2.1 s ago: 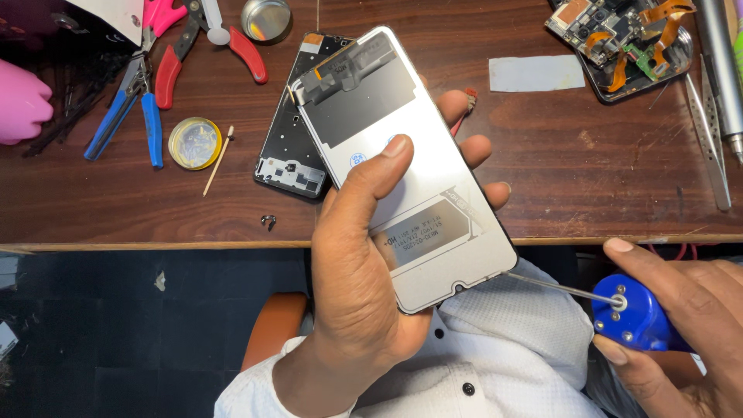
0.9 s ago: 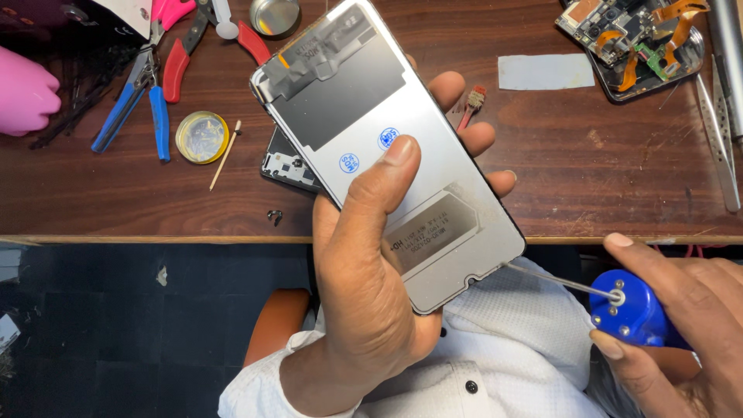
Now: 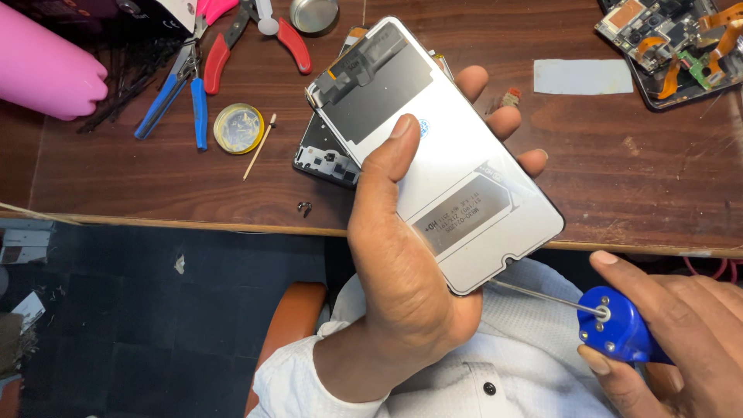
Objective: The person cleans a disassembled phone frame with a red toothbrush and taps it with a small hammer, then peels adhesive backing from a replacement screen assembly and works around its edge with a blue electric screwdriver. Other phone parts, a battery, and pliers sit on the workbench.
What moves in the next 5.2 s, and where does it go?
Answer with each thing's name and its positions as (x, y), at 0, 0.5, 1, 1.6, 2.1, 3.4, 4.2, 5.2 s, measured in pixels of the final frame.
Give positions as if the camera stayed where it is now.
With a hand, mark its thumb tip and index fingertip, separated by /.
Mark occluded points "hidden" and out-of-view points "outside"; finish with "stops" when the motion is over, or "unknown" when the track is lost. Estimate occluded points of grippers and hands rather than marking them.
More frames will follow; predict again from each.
silver-backed phone screen assembly: (434, 158) (432, 156) (438, 148) (440, 149) (476, 127) (512, 221) (509, 217) (512, 223)
blue electric screwdriver: (616, 325) (613, 321) (601, 320) (613, 319) (633, 242) (719, 244) (686, 276) (687, 276)
left hand: (401, 124)/(469, 72) (396, 134)/(457, 78) (366, 125)/(459, 66) (400, 172)/(455, 67) (410, 191)/(444, 178) (528, 186)/(502, 105) (527, 180)/(505, 105) (528, 178)/(513, 107)
right hand: (575, 347)/(598, 266) (575, 343)/(599, 261) (566, 339)/(590, 256) (694, 278)/(558, 247) (726, 175)/(593, 164) (673, 259)/(714, 175) (646, 290)/(679, 205) (627, 291)/(668, 205)

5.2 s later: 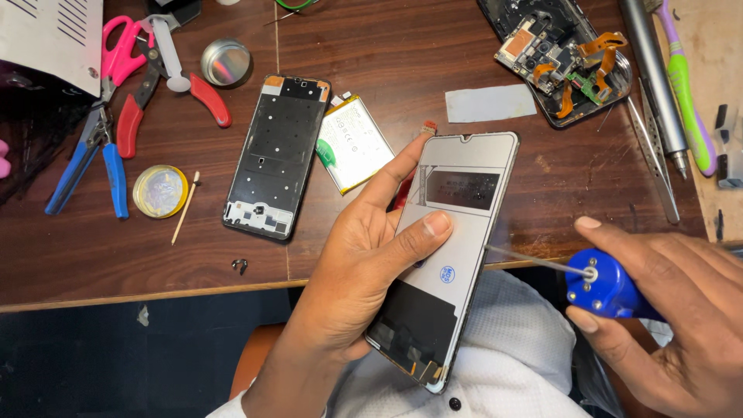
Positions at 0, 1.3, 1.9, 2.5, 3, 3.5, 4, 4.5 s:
silver-backed phone screen assembly: (442, 259) (437, 240) (444, 245) (445, 230) (416, 238) (420, 237) (423, 232) (422, 225)
blue electric screwdriver: (607, 286) (574, 334) (583, 345) (585, 287) (581, 313) (579, 332) (580, 338) (577, 343)
left hand: (445, 220)/(431, 142) (434, 209)/(416, 133) (437, 217)/(416, 135) (441, 200)/(406, 112) (416, 220)/(369, 112) (419, 214)/(375, 114) (420, 210)/(379, 112) (419, 202)/(376, 111)
right hand: (560, 305)/(582, 218) (548, 361)/(556, 273) (560, 378)/(564, 288) (556, 311)/(555, 243) (558, 335)/(561, 256) (555, 351)/(559, 271) (560, 364)/(559, 282) (558, 366)/(559, 284)

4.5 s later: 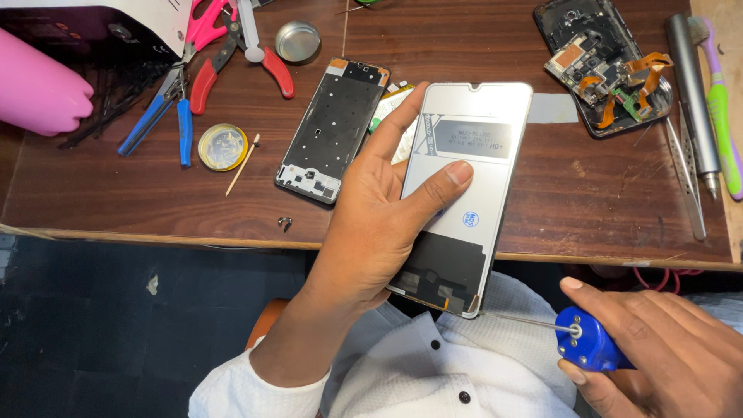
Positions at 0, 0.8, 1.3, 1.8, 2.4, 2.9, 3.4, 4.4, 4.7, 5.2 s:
silver-backed phone screen assembly: (461, 197) (425, 164) (430, 167) (436, 169) (442, 172) (448, 171) (454, 170) (451, 165) (413, 161) (394, 161)
blue electric screwdriver: (587, 341) (610, 325) (592, 322) (597, 320) (585, 322) (580, 323) (570, 323) (546, 328) (554, 326) (540, 329)
left hand: (466, 170)/(431, 93) (359, 122)/(434, 89) (341, 129)/(425, 82) (350, 131)/(430, 87) (357, 130)/(444, 92) (365, 130)/(448, 91) (372, 130)/(453, 90) (361, 132)/(446, 88) (307, 145)/(387, 80) (284, 163)/(367, 91)
right hand: (566, 361)/(575, 284) (568, 329)/(601, 264) (555, 329)/(586, 268) (558, 324)/(592, 265) (550, 329)/(578, 274) (545, 332)/(576, 274) (532, 336)/(564, 273) (513, 339)/(541, 275) (517, 337)/(545, 270) (508, 342)/(535, 277)

